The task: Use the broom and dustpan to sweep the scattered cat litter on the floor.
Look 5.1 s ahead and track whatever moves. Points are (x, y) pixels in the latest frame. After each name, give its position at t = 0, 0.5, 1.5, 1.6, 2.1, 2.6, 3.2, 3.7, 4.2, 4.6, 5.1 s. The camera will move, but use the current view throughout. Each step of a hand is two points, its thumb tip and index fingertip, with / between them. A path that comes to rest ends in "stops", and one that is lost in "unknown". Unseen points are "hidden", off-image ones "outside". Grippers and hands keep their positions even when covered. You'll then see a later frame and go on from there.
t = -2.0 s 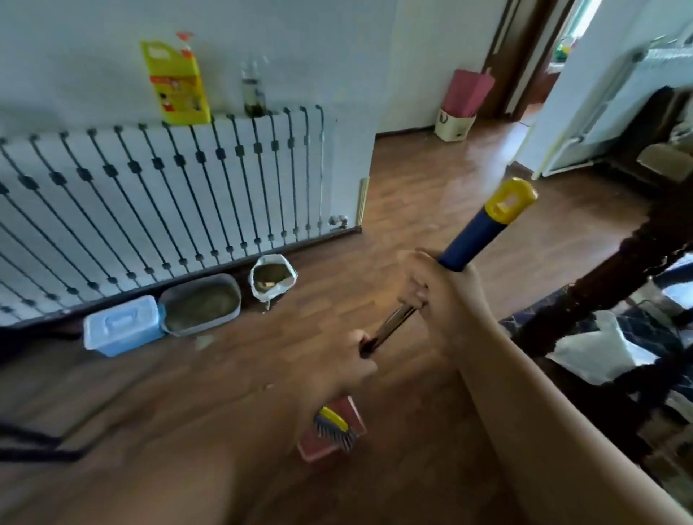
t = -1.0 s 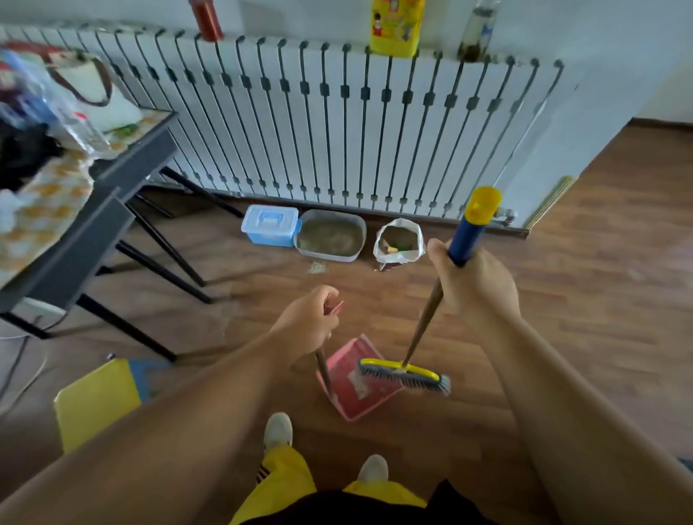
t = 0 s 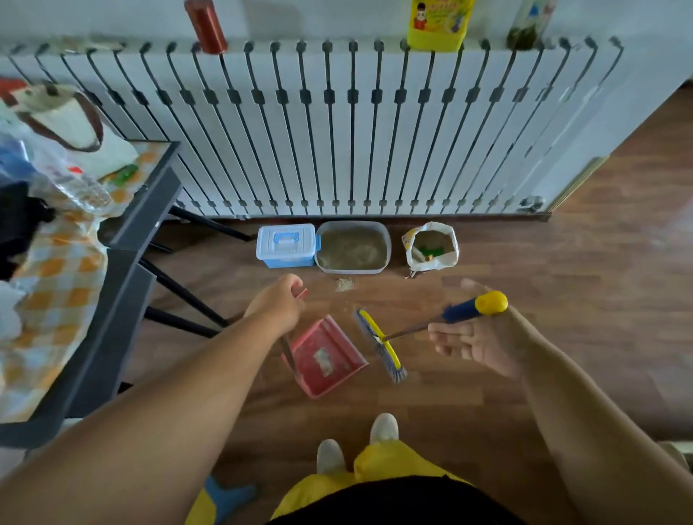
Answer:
broom with blue and yellow handle: (420, 327) (385, 297) (291, 278) (290, 275) (303, 271) (320, 280) (338, 287) (342, 285) (356, 297) stops
pink long-handled dustpan: (324, 357) (325, 327) (239, 282) (239, 280) (248, 274) (258, 268) (260, 268) (265, 278) stops
left hand: (302, 298)/(305, 287) (281, 274)/(284, 265) (243, 225)/(237, 225) (240, 224)/(236, 224) (247, 218)/(241, 217) (256, 214)/(250, 213) (261, 216)/(255, 213) (274, 220)/(269, 219) (270, 222)/(265, 219) stops
right hand: (453, 296)/(444, 308) (389, 306)/(388, 306) (289, 313)/(288, 312) (289, 308)/(288, 307) (304, 298)/(303, 299) (330, 312)/(330, 310) (357, 324)/(361, 325) (356, 311)/(360, 316) (369, 328)/(375, 333) (370, 332)/(376, 338) (356, 331)/(361, 335)

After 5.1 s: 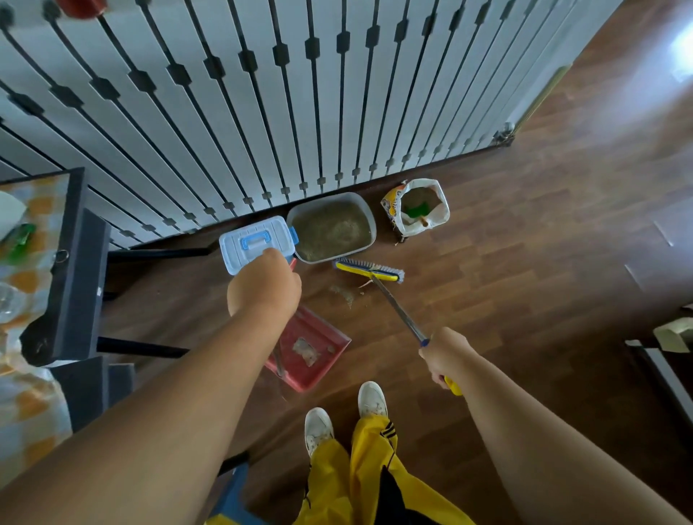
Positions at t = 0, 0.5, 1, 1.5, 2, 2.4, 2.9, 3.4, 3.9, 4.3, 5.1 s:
broom with blue and yellow handle: (406, 319) (395, 319) (368, 314) (381, 315) (377, 325) (432, 336) (427, 339) (376, 346) (384, 360) (405, 338) (377, 326)
pink long-handled dustpan: (306, 349) (302, 351) (293, 353) (282, 357) (285, 357) (298, 359) (306, 338) (299, 335) (300, 345) (289, 351) (258, 373)
left hand: (285, 267)/(276, 266) (286, 267)/(274, 265) (274, 271)/(266, 269) (254, 278)/(247, 279) (251, 277)/(241, 274) (276, 276)/(267, 274) (303, 259)/(295, 251) (301, 247)/(296, 245) (299, 254)/(300, 243) (276, 244)/(268, 237) (241, 280)/(234, 266)
right hand: (430, 360)/(434, 361) (415, 357)/(418, 352) (401, 349)/(405, 345) (420, 344)/(428, 346) (430, 355)/(426, 347) (478, 366)/(484, 368) (448, 368)/(449, 367) (394, 383)/(394, 393) (418, 386)/(435, 403) (433, 360)/(448, 377) (400, 351)/(402, 353)

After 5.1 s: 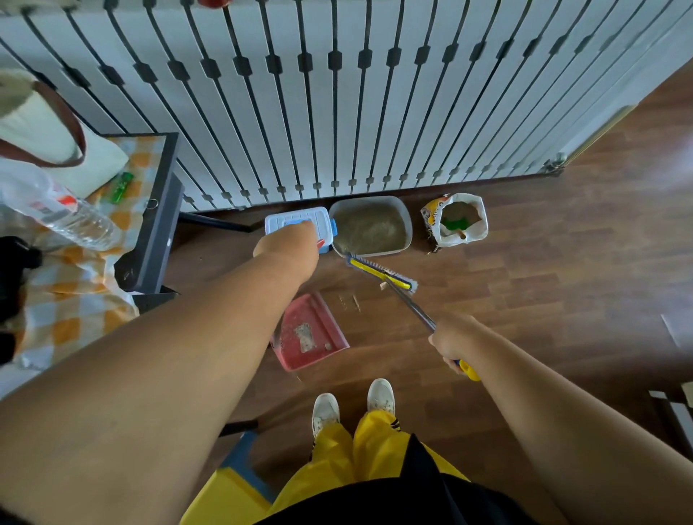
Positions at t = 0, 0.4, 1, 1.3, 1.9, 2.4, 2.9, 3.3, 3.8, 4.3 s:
broom with blue and yellow handle: (418, 312) (383, 310) (377, 307) (418, 323) (397, 335) (386, 339) (369, 332) (392, 346) (379, 314) (368, 327)
pink long-handled dustpan: (306, 332) (297, 328) (292, 323) (299, 324) (307, 323) (307, 322) (300, 323) (294, 330) (282, 354) (286, 369)
left hand: (306, 248)/(301, 235) (296, 244)/(288, 236) (292, 243)/(286, 233) (303, 243)/(297, 234) (316, 237)/(311, 227) (311, 233)/(309, 224) (302, 238)/(302, 226) (300, 239)/(293, 231) (289, 235)/(278, 236) (282, 272)/(278, 262)
right hand: (438, 337)/(437, 340) (413, 330)/(426, 338) (417, 339)/(416, 333) (464, 356)/(467, 355) (417, 391)/(416, 374) (415, 365)/(413, 371) (392, 365)/(399, 372) (427, 375)/(426, 380) (404, 338)/(414, 353) (400, 346)/(405, 338)

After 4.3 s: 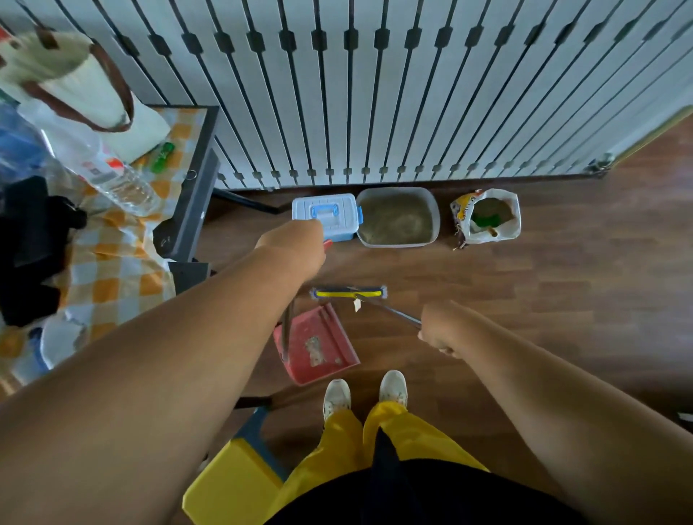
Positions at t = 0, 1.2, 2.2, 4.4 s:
broom with blue and yellow handle: (396, 313) (444, 298) (478, 308) (443, 338)
pink long-handled dustpan: (313, 345) (339, 339) (389, 312) (350, 308)
left hand: (316, 249)/(312, 239) (356, 234)/(345, 221) (382, 224)/(382, 220) (391, 208)/(385, 203)
right hand: (428, 335)/(433, 327) (514, 323)/(501, 314) (530, 340)/(522, 336) (462, 381)/(468, 399)

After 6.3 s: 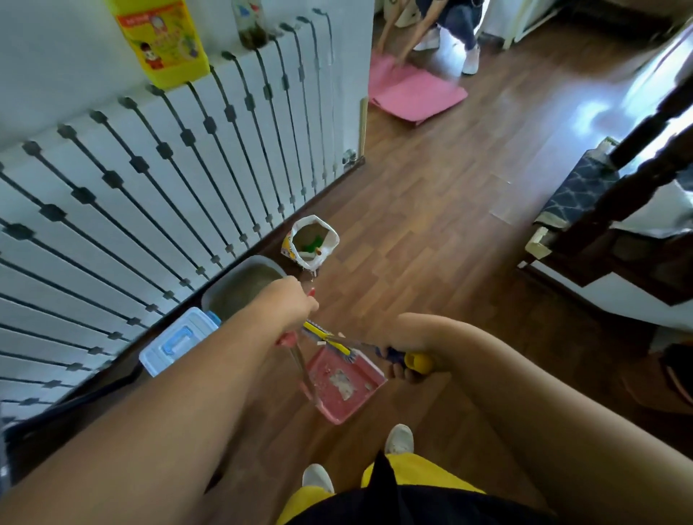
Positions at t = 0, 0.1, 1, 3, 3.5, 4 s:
broom with blue and yellow handle: hidden (382, 341) (545, 263) outside outside outside
pink long-handled dustpan: (339, 381) (354, 372) (468, 318) hidden outside outside
left hand: (310, 304)/(298, 314) (338, 299)/(321, 308) (516, 241)/(500, 287) unknown

